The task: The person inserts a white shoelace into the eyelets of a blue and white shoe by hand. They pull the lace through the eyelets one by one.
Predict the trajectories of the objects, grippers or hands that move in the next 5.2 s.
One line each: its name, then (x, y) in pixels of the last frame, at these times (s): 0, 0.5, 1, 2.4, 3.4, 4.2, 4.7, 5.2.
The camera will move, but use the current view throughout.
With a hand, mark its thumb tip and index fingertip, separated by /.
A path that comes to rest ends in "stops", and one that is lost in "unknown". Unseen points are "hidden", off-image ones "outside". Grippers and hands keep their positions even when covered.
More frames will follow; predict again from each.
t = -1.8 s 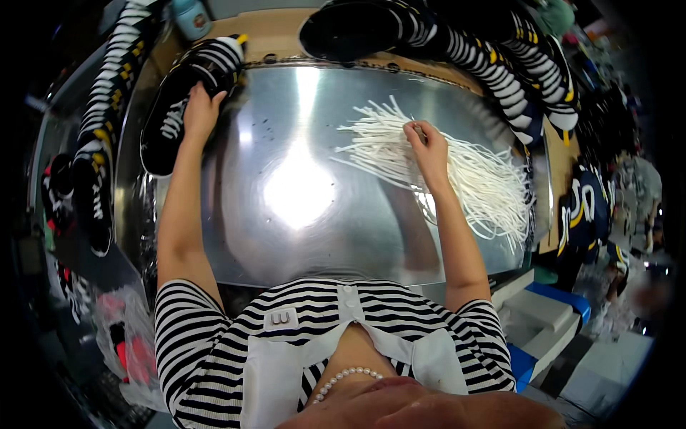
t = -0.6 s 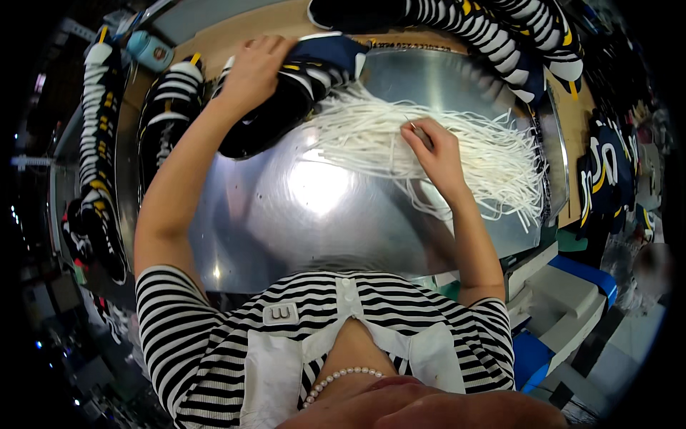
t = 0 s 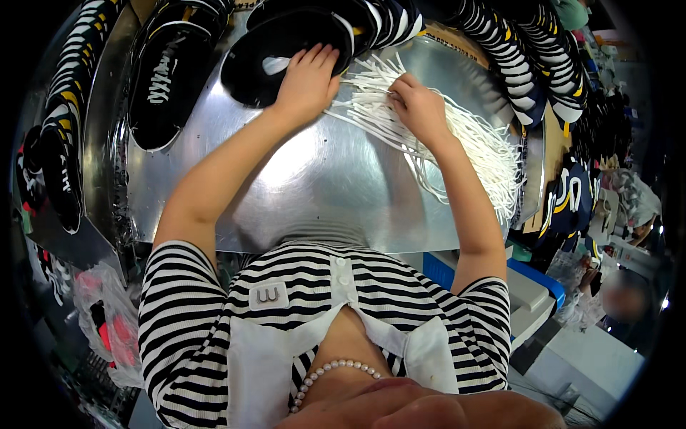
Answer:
navy and white shoe upper: (285, 58) (267, 95) (298, 177) (290, 154) (294, 175) (281, 145) (256, 114) (299, 161)
white shoelace: hidden hidden (545, 171) (340, 222) (340, 229) (331, 197) (333, 168) (337, 182)
small metal lacing awl: (394, 95) (424, 85) hidden (354, 174) hidden hidden (360, 250) (361, 163)
left hand: (337, 79)/(333, 52) (300, 104)/(297, 90) (250, 187)/(261, 191) (318, 165)/(323, 156) (328, 178)/(332, 171) (296, 175)/(293, 165) (272, 108)/(269, 87) (310, 183)/(306, 165)
right hand: (391, 98)/(390, 93) (409, 82)/(411, 76) (625, 229)/(628, 219) (332, 173)/(330, 176) (341, 164)/(345, 151) (365, 142)/(372, 131) (347, 255)/(348, 250) (339, 166)/(337, 158)

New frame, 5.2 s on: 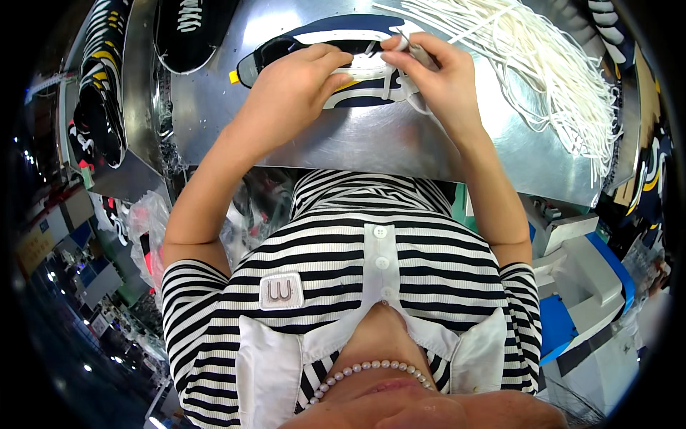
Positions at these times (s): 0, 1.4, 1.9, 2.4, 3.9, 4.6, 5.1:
navy and white shoe upper: (341, 56) (342, 59) (325, 65) (346, 63) (405, 56) (393, 62) (384, 56)
white shoelace: (390, 77) (398, 97) (380, 142) (377, 131) (463, 100) (423, 93) (424, 103)
small metal lacing awl: (420, 54) hidden (444, 61) (447, 61) (502, 79) (453, 66) (441, 71)
left hand: (354, 78)/(349, 59) (356, 93)/(372, 81) (365, 89)/(362, 92) (351, 68)/(353, 66) (418, 80)/(422, 77) (425, 42)/(408, 73) (417, 69)/(410, 70)
right hand: (390, 56)/(389, 49) (427, 103)/(435, 94) (404, 66)/(429, 45) (415, 61)/(433, 51) (481, 68)/(497, 59) (427, 63)/(443, 48) (436, 85)/(446, 72)

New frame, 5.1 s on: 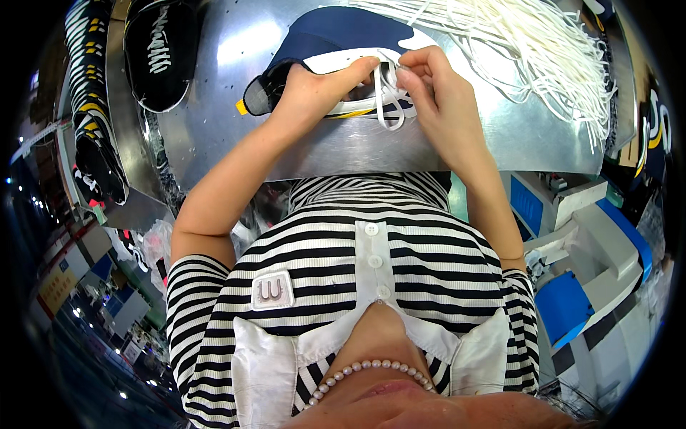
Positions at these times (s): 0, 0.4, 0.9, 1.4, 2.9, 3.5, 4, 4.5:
navy and white shoe upper: (338, 59) (339, 57) (339, 53) (338, 66) (347, 67) (333, 73) (331, 87) (337, 88)
white shoelace: (386, 99) (396, 97) (393, 82) (233, 32) (382, 83) (366, 104) (368, 92) (366, 98)
small metal lacing awl: (397, 62) (397, 61) (385, 28) hidden hidden (380, 83) (385, 54) (371, 82)
left hand: (372, 65)/(369, 66) (376, 71)/(377, 86) (377, 66)/(373, 51) (62, 133)/(63, 103) (372, 104)/(368, 87) (355, 123)/(352, 116) (358, 100)/(330, 58) (350, 89)/(335, 64)
right hand: (393, 77)/(404, 61) (397, 68)/(401, 51) (391, 38)/(389, 28) (401, 24)/(405, 20) (379, 95)/(391, 83) (368, 96)/(365, 87) (356, 69)/(355, 56) (377, 86)/(387, 84)

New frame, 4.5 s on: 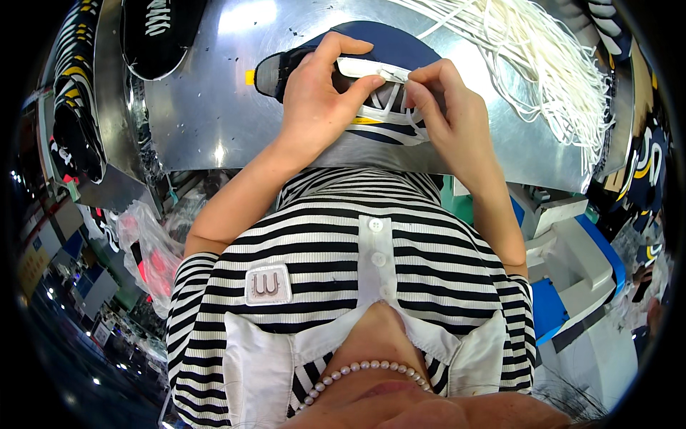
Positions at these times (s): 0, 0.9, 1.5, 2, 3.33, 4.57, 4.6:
navy and white shoe upper: (359, 77) (381, 69) (386, 61) (388, 22) (362, 45) (375, 62) (373, 60)
white shoelace: (392, 94) (419, 86) (419, 81) (422, 43) (401, 50) (410, 73) (412, 78)
small metal lacing awl: (401, 78) (423, 104) (435, 119) (460, 122) (445, 57) hidden hidden
left hand: (372, 80)/(362, 52) (387, 67)/(383, 33) (388, 107)/(391, 74) (398, 60)/(399, 40) (397, 73)/(384, 49) (389, 92)/(388, 81) (386, 91)/(385, 81)
right hand: (408, 85)/(417, 83) (456, 105)/(455, 96) (416, 118)/(432, 110) (422, 117)/(427, 105) (418, 47)/(426, 38) (409, 95)/(421, 88) (425, 101)/(435, 93)

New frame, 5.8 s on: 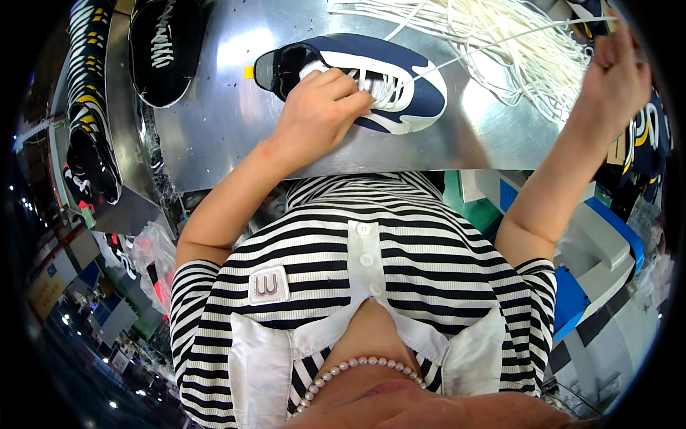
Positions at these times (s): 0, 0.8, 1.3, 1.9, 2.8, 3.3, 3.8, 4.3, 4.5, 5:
navy and white shoe upper: (354, 80) (333, 79) (340, 76) (341, 83) (345, 65) (344, 61) (337, 72) (339, 68) (342, 66) (345, 66)
white shoelace: (413, 79) (357, 81) (368, 89) (373, 89) (362, 69) (368, 60) (361, 68) (365, 60) (368, 57) (372, 61)
small metal lacing awl: hidden (395, 64) (379, 77) (401, 66) (392, 125) (388, 111) (404, 90) (395, 93) (377, 92) (402, 66)
left hand: (365, 110)/(367, 99) (361, 78)/(345, 53) (355, 82)/(348, 54) (353, 80)/(349, 46) (347, 44)/(346, 30) (338, 69)/(336, 37) (344, 90)/(340, 73) (356, 87)/(342, 73) (357, 89)/(347, 72) (356, 99)/(363, 76)

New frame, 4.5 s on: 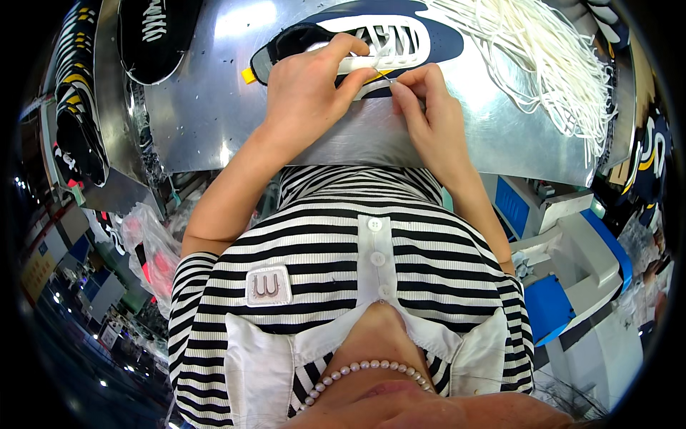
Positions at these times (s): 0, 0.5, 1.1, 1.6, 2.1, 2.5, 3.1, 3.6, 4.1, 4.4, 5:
navy and white shoe upper: (356, 49) (359, 51) (363, 65) (156, 65) outside (143, 2) stops
navy and white shoe upper: hidden hidden outside outside outside outside (266, 39) (288, 71) (292, 25) (295, 28) (309, 41)
white shoelace: (388, 43) (392, 48) (404, 64) outside (132, 1) (138, 4) stops
white shoelace: hidden hidden hidden (368, 24) (372, 46) (270, 135) (382, 128) (284, 140) (307, 87) (327, 101) (333, 89)
small metal lacing awl: (390, 80) (421, 56) (456, 31) (410, 25) (365, 52) (303, 98) (409, 99) (399, 63) (389, 29) (389, 39) (384, 54)
left hand: (367, 75)/(359, 55) (367, 86)/(377, 62) (308, 116)/(305, 87) (196, 71)/(187, 45) outside outside (377, 79)/(385, 51) (302, 28)/(307, 55) (306, 16)/(343, 19) (332, 34)/(344, 26) (342, 46)/(349, 45)
right hand: (394, 89)/(404, 86) (439, 81)/(436, 82) (442, 39)/(438, 31) (382, 29)/(382, 16) (378, 57)/(376, 46) (278, 139)/(279, 131) (388, 101)/(386, 98) (344, 28)/(346, 31) (354, 32)/(372, 7) (354, 38)/(378, 20) (368, 63)/(381, 52)

